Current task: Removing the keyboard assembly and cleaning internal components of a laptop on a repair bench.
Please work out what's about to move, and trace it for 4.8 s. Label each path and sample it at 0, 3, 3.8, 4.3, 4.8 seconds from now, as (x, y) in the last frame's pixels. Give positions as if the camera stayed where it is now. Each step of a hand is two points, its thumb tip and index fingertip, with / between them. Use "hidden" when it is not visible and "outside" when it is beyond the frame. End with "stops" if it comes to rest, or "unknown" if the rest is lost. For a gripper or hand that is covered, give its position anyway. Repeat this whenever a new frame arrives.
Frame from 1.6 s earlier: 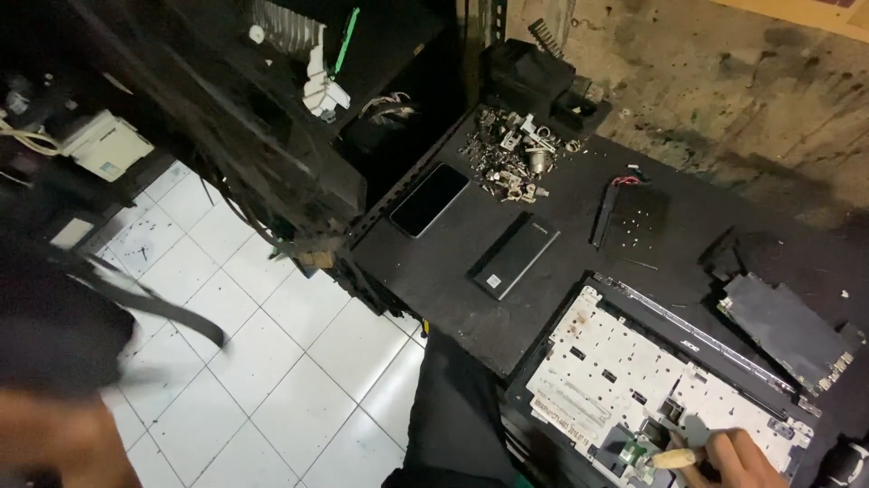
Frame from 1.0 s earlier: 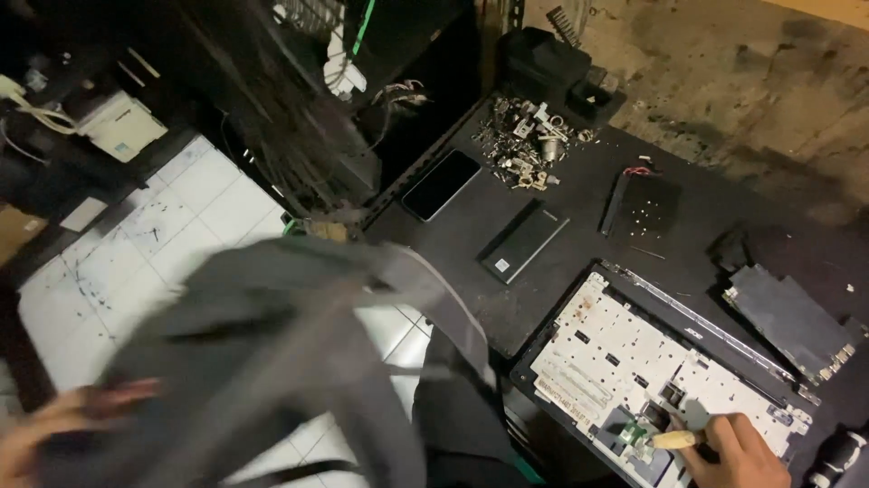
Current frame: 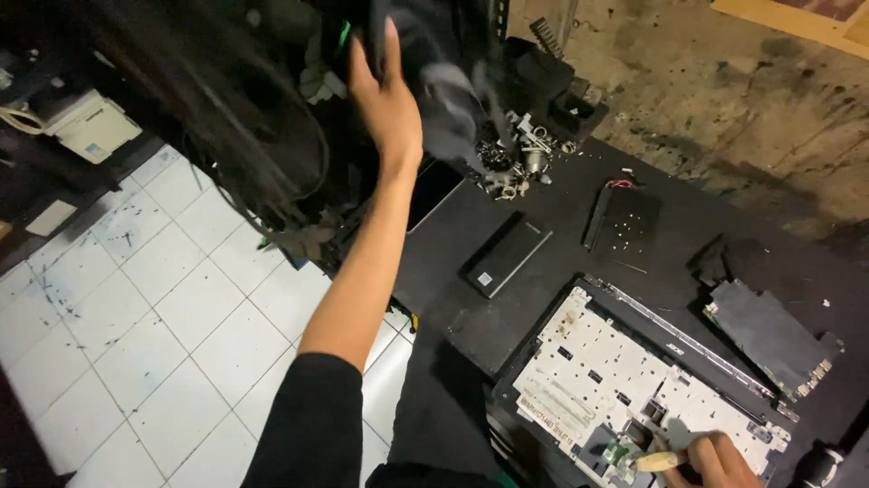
dark gray backpack: (437, 75) (408, 39) stops
wooden-handled cleaning brush: (668, 460) (658, 445) (815, 447) (750, 414) (709, 444)
left hand: (385, 41)/(368, 14) (528, 36)/(524, 26) (633, 411)/(645, 377) (611, 372)/(641, 360) (614, 374)/(639, 359)
right hand: (666, 459)/(685, 469) (674, 446)/(684, 438) (789, 426)/(796, 439) (740, 413)/(747, 421) (700, 454)/(695, 454)

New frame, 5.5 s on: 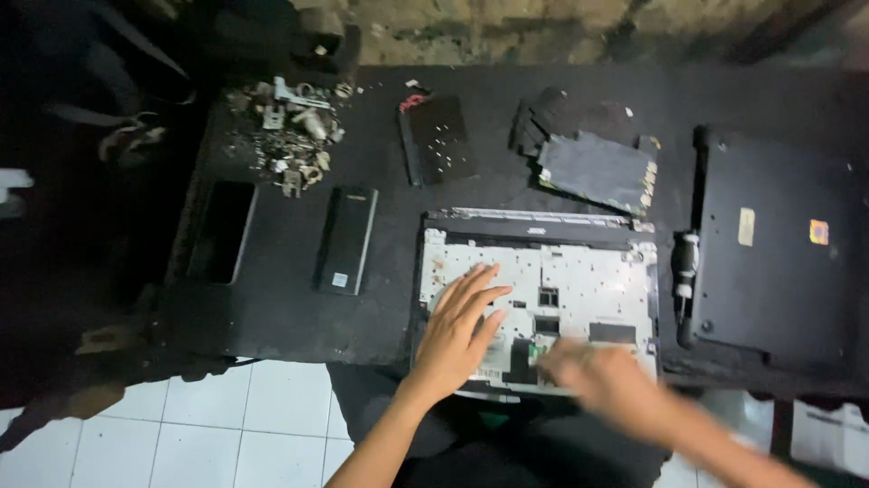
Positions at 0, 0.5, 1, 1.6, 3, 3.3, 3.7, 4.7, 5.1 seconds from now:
wooden-handled cleaning brush: (559, 363) (610, 355) (682, 351) (546, 380) (427, 400) (449, 218) (557, 245) (660, 383) (640, 390)
left hand: (504, 315)/(513, 289) (526, 321)/(537, 286) (527, 324)/(537, 288) (522, 322)/(528, 297) (564, 364)/(582, 330) (566, 352)/(572, 333) (570, 355)/(576, 336) (534, 307)/(542, 275) (532, 307)/(539, 277)
right hand: (562, 361)/(562, 368) (609, 374)/(590, 355) (651, 346)/(652, 359) (537, 358)/(547, 359) (434, 298)/(434, 295) (430, 242)/(440, 241) (533, 258)/(536, 249) (644, 390)/(650, 394) (625, 388)/(632, 386)

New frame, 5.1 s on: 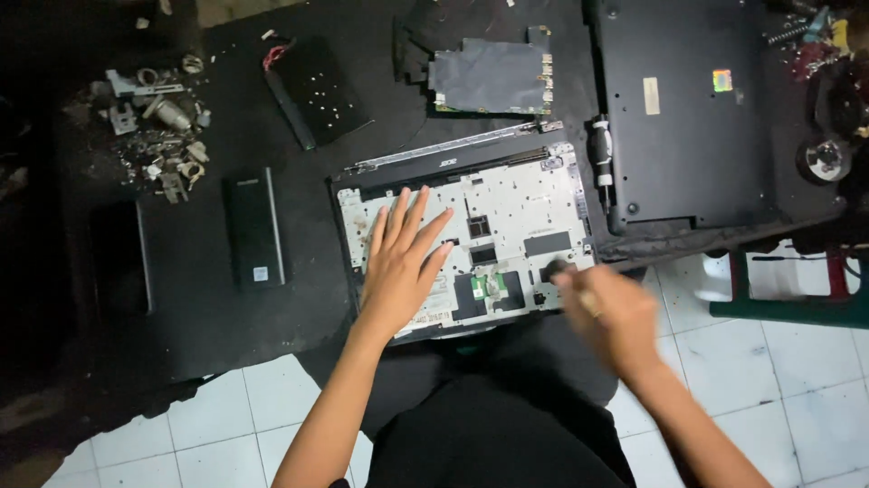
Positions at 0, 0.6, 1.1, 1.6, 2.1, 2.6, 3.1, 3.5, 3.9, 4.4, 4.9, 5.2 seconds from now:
wooden-handled cleaning brush: (578, 291) (520, 251) (462, 260) (376, 220) (341, 219) (603, 163) (521, 328) (522, 319) (555, 281) (601, 271) (643, 261) (702, 226)
perforated silver keyboard backing plate: (470, 248) (470, 248) (470, 248) (470, 248) (470, 248) (470, 248) (470, 248) (471, 250) (498, 206) (534, 74) (469, 180) (487, 213)
left hand: (451, 246)/(452, 213) (446, 249)/(448, 215) (365, 232)/(388, 204) (466, 295)/(467, 278) (469, 297)/(478, 273) (477, 292)/(488, 260) (417, 353)/(434, 347) (442, 354)/(464, 357) (450, 361)/(471, 358) (512, 367)/(524, 324) (411, 294)/(430, 262) (402, 289)/(396, 275)
right hand: (565, 294)/(571, 290) (521, 267)/(525, 259) (457, 267)/(471, 268) (379, 231)/(384, 226) (331, 222)/(335, 211) (580, 167)/(603, 180) (514, 324)/(513, 301) (518, 323)/(519, 312) (557, 207)/(542, 208) (703, 97)/(726, 73) (598, 271)/(615, 270) (691, 219)/(676, 197)

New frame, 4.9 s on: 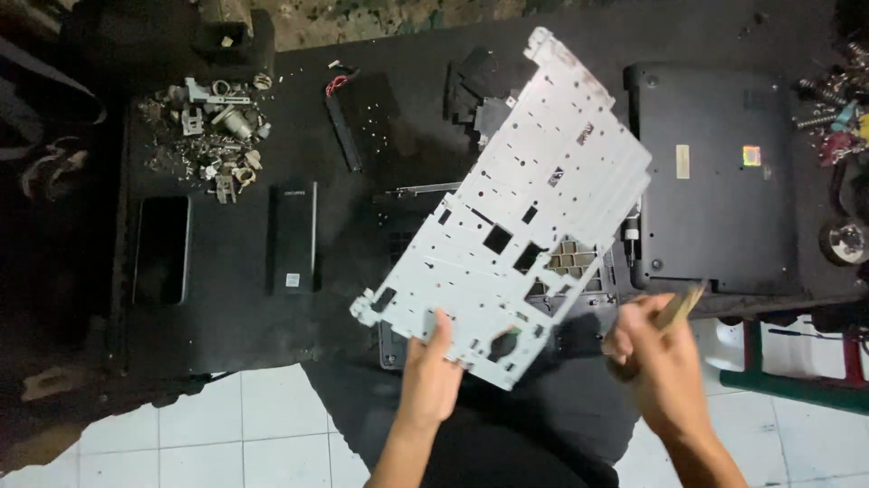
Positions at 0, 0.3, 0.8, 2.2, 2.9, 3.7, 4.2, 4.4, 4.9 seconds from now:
wooden-handled cleaning brush: (669, 314) (732, 287) (588, 254) (519, 279) (571, 311) (495, 227) (549, 190) (584, 257) (471, 336)
perforated silver keyboard backing plate: (505, 217) (518, 250) (536, 266) (488, 255) (465, 273) (454, 294) stops
left hand: (440, 316)/(459, 289) (431, 311)/(423, 297) (489, 343)/(477, 295) (357, 279)/(378, 276) (354, 314)/(362, 314) (399, 322)/(358, 353) (402, 316)/(361, 346) (405, 312)/(364, 343) (377, 328)/(359, 343)
right hand: (624, 319)/(640, 320) (722, 280)/(708, 257) (591, 243)/(589, 278) (523, 291)/(527, 285) (569, 305)/(572, 314) (487, 230)/(492, 240) (542, 194)/(548, 199) (569, 265)/(572, 274) (459, 338)/(457, 338)

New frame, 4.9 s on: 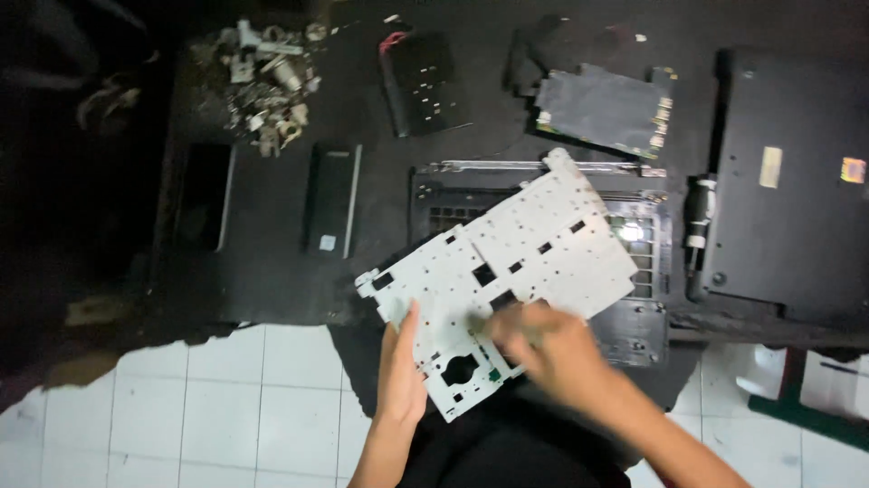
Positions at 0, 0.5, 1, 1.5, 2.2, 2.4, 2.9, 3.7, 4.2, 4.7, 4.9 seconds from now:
wooden-handled cleaning brush: (509, 329) (411, 251) (412, 267) (572, 234) (641, 299) (485, 435) (501, 255) (631, 213) (395, 280) (453, 339) (524, 425)
left hand: (411, 306)/(388, 316) (319, 316)/(383, 299) (321, 319)/(385, 299) (405, 307)/(385, 313) (411, 300)/(380, 310) (408, 302)/(381, 313) (408, 301)/(390, 302) (409, 302)/(379, 315) (437, 319)/(389, 309) (389, 308)/(383, 312) (387, 307)/(383, 311)
right hand: (496, 330)/(493, 329) (390, 263)/(401, 262) (392, 282)/(395, 280) (554, 244)/(550, 257) (621, 292)/(634, 311) (467, 419)/(481, 420) (508, 249)/(501, 248) (611, 204)/(620, 203) (408, 284)/(407, 280) (440, 336)/(459, 338) (506, 416)/(529, 431)

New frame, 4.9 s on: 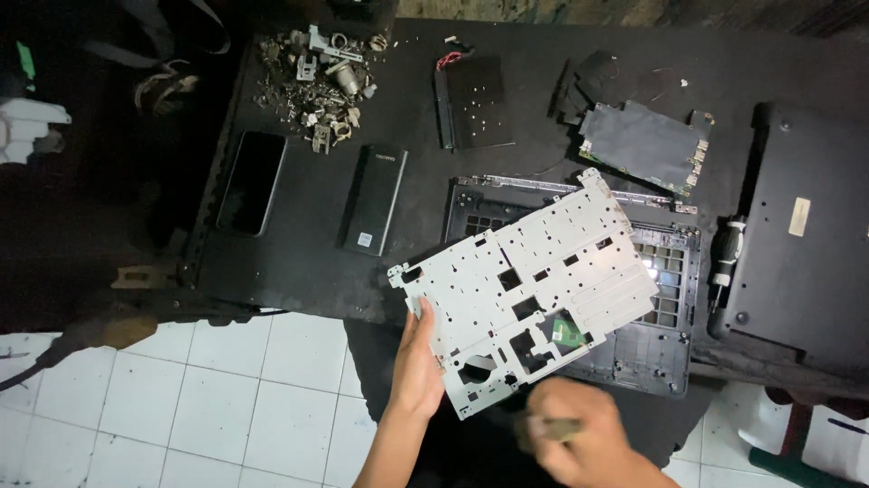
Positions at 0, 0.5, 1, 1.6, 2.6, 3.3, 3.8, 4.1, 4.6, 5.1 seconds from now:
wooden-handled cleaning brush: (549, 428) (658, 425) (832, 363) (760, 373) (599, 262) (457, 268) (434, 232) (457, 361) (495, 373) (715, 357)
perforated silver keyboard backing plate: (523, 287) (620, 264) (806, 214) (560, 274) (545, 285) (549, 290) (548, 297) (549, 289) stops
left hand: (423, 301)/(410, 308) (533, 304)/(493, 239) (570, 284)/(533, 229) (482, 298)/(474, 270) (485, 309)/(470, 293) (468, 315)/(455, 295) (396, 267)/(450, 252) (387, 271)/(455, 254) (443, 278)/(449, 264) (450, 277)/(451, 264)
right hand: (533, 417)/(552, 435) (641, 368)/(653, 366) outside (815, 358)/(751, 330) (608, 256)/(586, 268) (444, 273)/(454, 268) (420, 242)/(435, 236) (452, 364)/(455, 356) (486, 346)/(516, 387) (694, 340)/(699, 358)

